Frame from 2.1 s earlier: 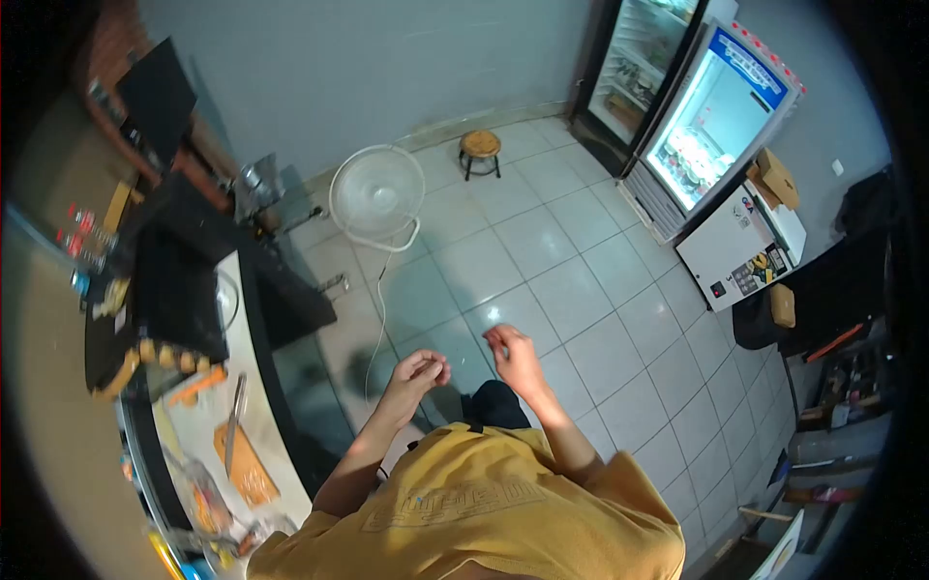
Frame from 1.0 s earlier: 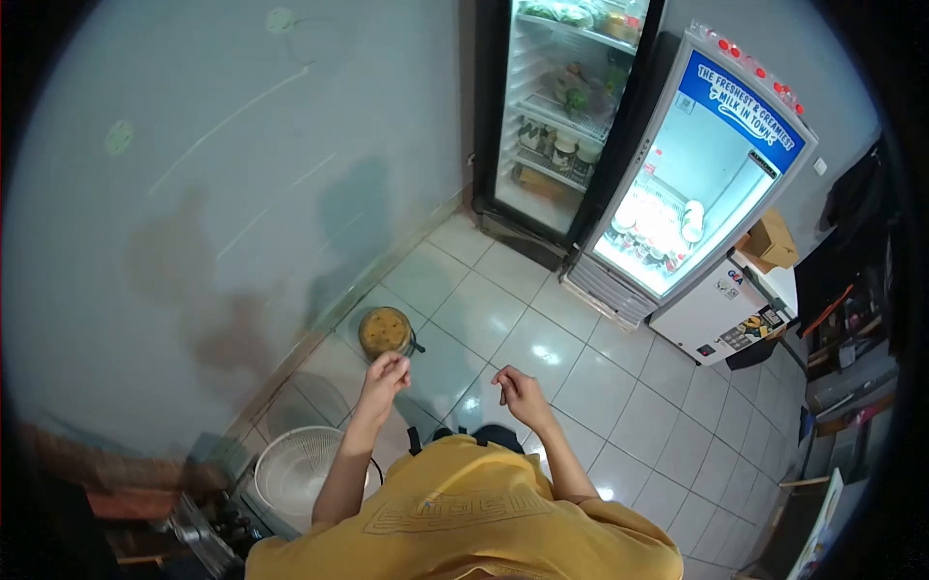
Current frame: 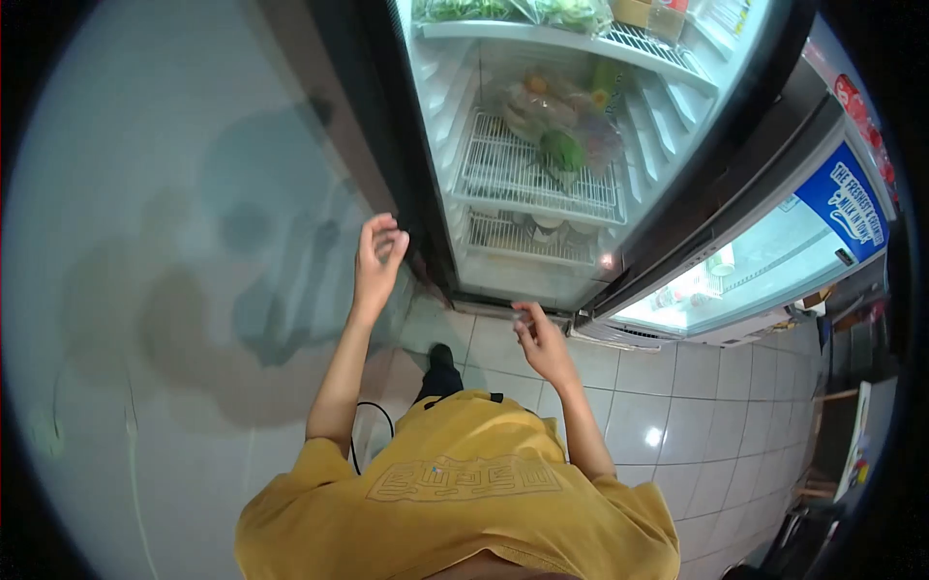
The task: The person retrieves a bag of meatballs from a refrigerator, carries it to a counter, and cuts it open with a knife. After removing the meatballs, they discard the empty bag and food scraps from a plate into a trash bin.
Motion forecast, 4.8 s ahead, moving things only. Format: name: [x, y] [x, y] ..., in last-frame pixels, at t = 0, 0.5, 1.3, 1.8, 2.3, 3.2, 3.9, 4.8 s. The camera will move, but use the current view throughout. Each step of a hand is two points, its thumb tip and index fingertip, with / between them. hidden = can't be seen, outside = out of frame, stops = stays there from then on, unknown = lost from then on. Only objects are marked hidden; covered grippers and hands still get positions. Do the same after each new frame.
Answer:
black-framed glass refrigerator door: [540, 145] [564, 136] [551, 142] [704, 291] [751, 374] [709, 147] stops
clear plastic bag with red print: [599, 139] [599, 139] [599, 139] [599, 139] [599, 139] [598, 134] [601, 152] [483, 250]
left hand: [404, 234]/[392, 218] [421, 130]/[409, 128] [407, 224]/[389, 200] [382, 338]/[392, 316] [431, 321]/[435, 306] [447, 196]/[449, 200] [545, 154]/[555, 161] [448, 229]/[457, 226]
right hand: [519, 322]/[518, 305] [472, 279]/[475, 265] [465, 411]/[467, 399] [530, 492]/[581, 441] [632, 524]/[661, 520] [602, 116]/[610, 96] [618, 120]/[620, 118] [550, 151]/[574, 133]

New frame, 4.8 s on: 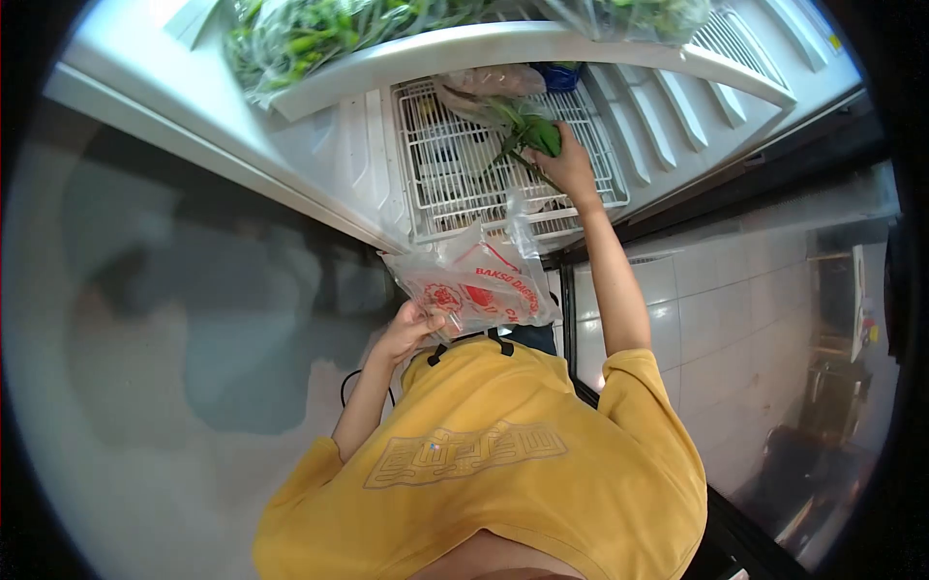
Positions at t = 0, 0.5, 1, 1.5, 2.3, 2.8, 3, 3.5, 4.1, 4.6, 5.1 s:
clear plastic bag with red print: [476, 286] [480, 292] [498, 278] [472, 293] [459, 338] [466, 354] [462, 356] [460, 349] [458, 332] [462, 322] [442, 316]
clear bag full of meatballs: hidden hidden hidden hidden hidden [479, 29] [484, 20] [522, 34] [576, 60] [637, 122] [609, 159]
left hand: [442, 317]/[445, 297] [442, 319]/[448, 300] [452, 296]/[463, 285] [424, 301]/[438, 282] [418, 359]/[424, 343] [432, 373]/[436, 355] [430, 378]/[433, 360] [425, 365]/[426, 349] [417, 344]/[423, 329] [424, 321]/[435, 303] [427, 315]/[440, 302]
right hand: [530, 150]/[555, 114] [537, 153]/[555, 120] [563, 273]/[541, 238] [534, 248]/[527, 215] [504, 45]/[489, 10] [500, 45]/[488, 10] [504, 31]/outside [528, 28]/[520, 6] [576, 51]/[581, 43] [631, 153]/[660, 119] [621, 191]/[640, 157]

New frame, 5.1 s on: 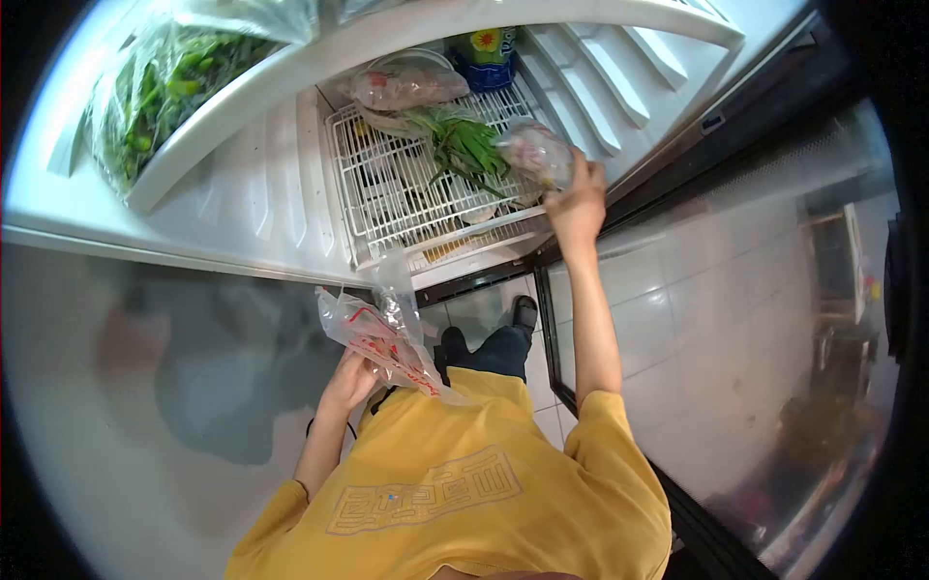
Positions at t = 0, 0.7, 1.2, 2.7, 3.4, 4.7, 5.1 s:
black-framed glass refrigerator door: [740, 333] [740, 333] [740, 333] [740, 333] [740, 333] [775, 398] [772, 386]
clear plastic bag with red print: [382, 341] [370, 331] [344, 348] [293, 372] [327, 353] hidden hidden
clear bag full of meatballs: [537, 154] [519, 166] [519, 166] [520, 152] [534, 276] hidden hidden
left hand: [364, 342]/[378, 328] [360, 330]/[382, 323] [356, 353]/[373, 340] [297, 375]/[321, 363] [328, 360]/[348, 336] unknown
right hand: [556, 186]/[572, 145] [495, 99]/[489, 80] [461, 80]/[464, 75] [544, 164]/[538, 122] [549, 286]/[572, 239] outside/[728, 536] [562, 562]/[595, 579]

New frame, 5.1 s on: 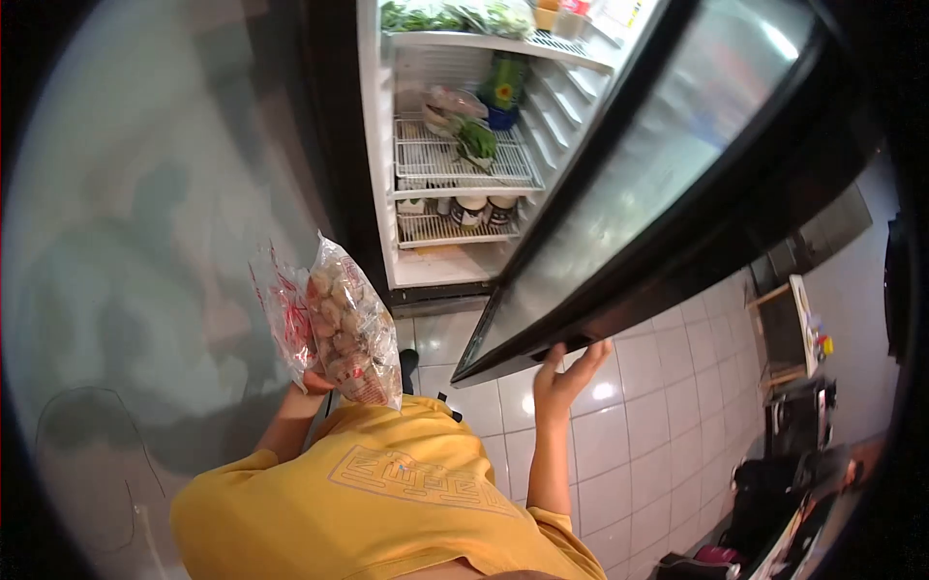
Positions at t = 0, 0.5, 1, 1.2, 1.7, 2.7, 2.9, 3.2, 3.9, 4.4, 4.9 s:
black-framed glass refrigerator door: [660, 196] [519, 95] [490, 85] [484, 93] [484, 93] hidden hidden hidden hidden hidden hidden
clear plastic bag with red print: hidden hidden hidden hidden hidden [738, 458] [749, 471] [778, 458] [805, 463] [804, 484] [794, 500]
clear bag full of meatballs: hidden hidden hidden hidden [509, 406] [697, 486] [717, 502] [740, 512] [764, 517] [767, 527] [758, 526]
right hand: [557, 341]/[595, 322] [399, 196]/[372, 190] [373, 156]/[353, 143] [409, 202]/[402, 177] [562, 485]/[614, 423] [755, 482]/[743, 492] [762, 496]/[753, 507] [774, 512]/[766, 519] [791, 515]/[784, 523] [791, 527]/[785, 532] [780, 526]/[772, 531]

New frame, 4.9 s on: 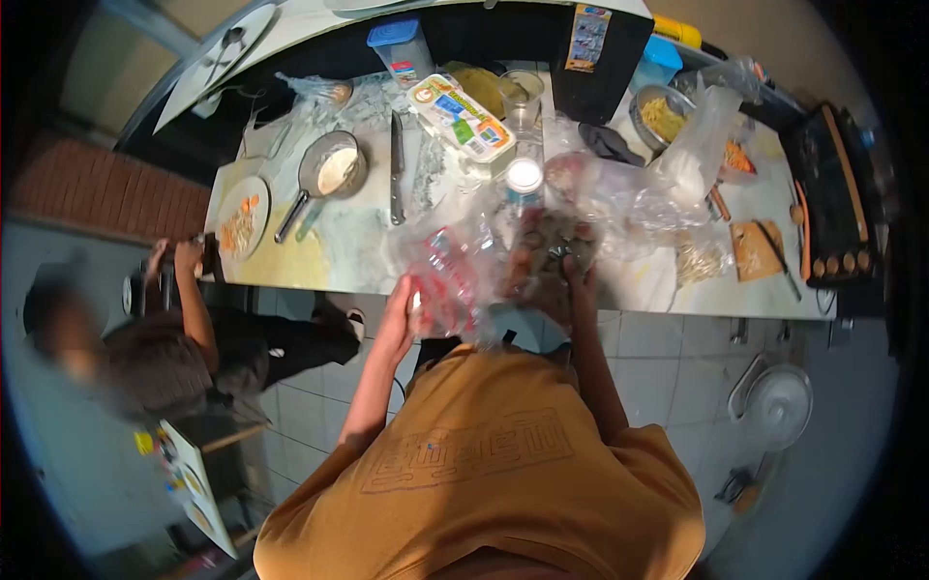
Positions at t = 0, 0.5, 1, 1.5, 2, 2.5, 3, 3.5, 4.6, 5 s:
clear plastic bag with red print: [446, 268] [433, 169] [463, 155] [484, 125] [486, 127] [489, 136] [480, 131] [450, 137] [425, 167] [399, 152]
clear bag full of meatballs: [544, 258] [517, 242] [506, 229] stops
small saucepan of batter: [334, 165] [334, 165] [334, 165] [334, 165] [340, 158] [353, 106] [360, 95] stops
left hand: [400, 273]/[419, 274] [392, 193]/[412, 192] [427, 192]/[444, 189] [337, 190]/[308, 174] [341, 208]/[339, 205] [351, 144]/[350, 146] [360, 128]/[352, 132] [415, 194]/[435, 179] [396, 197]/[404, 169] [373, 171]/[379, 156]
right hand: [570, 255]/[573, 245] [557, 220]/[574, 211] [513, 181]/[526, 158] [512, 144]/[520, 135] [506, 153]/[513, 144] [510, 159]/[517, 150] [500, 156]/[508, 147] [493, 144]/[501, 130] [494, 166]/[458, 158] [450, 160]/[429, 137]

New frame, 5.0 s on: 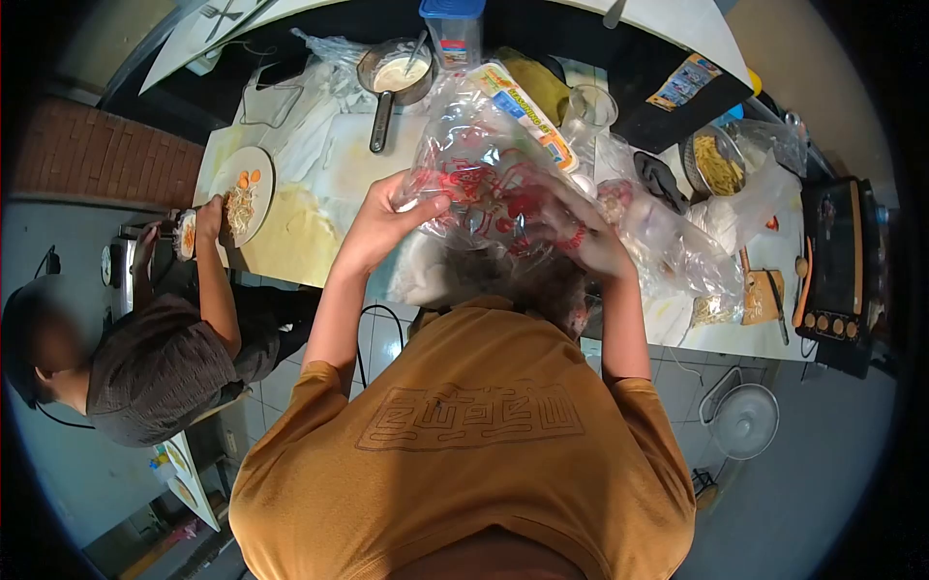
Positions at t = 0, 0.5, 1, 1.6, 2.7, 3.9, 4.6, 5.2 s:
clear plastic bag with red print: [482, 184] [466, 201] [432, 249] [421, 254] [340, 299] [699, 163] [637, 99] [637, 99]
left hand: [447, 201]/[450, 179] [423, 222]/[432, 184] [398, 262]/[418, 236] [380, 273]/[384, 243] [320, 334]/[325, 310] [426, 223]/[439, 226] [415, 237]/[424, 235] [577, 246]/[565, 227]
right hand: [548, 213]/[521, 174] [507, 241]/[496, 193] [467, 286]/[447, 255] [463, 283]/[455, 255] [396, 159]/[389, 144] [715, 217]/[738, 201] [679, 216]/[692, 212] [637, 267]/[630, 276]

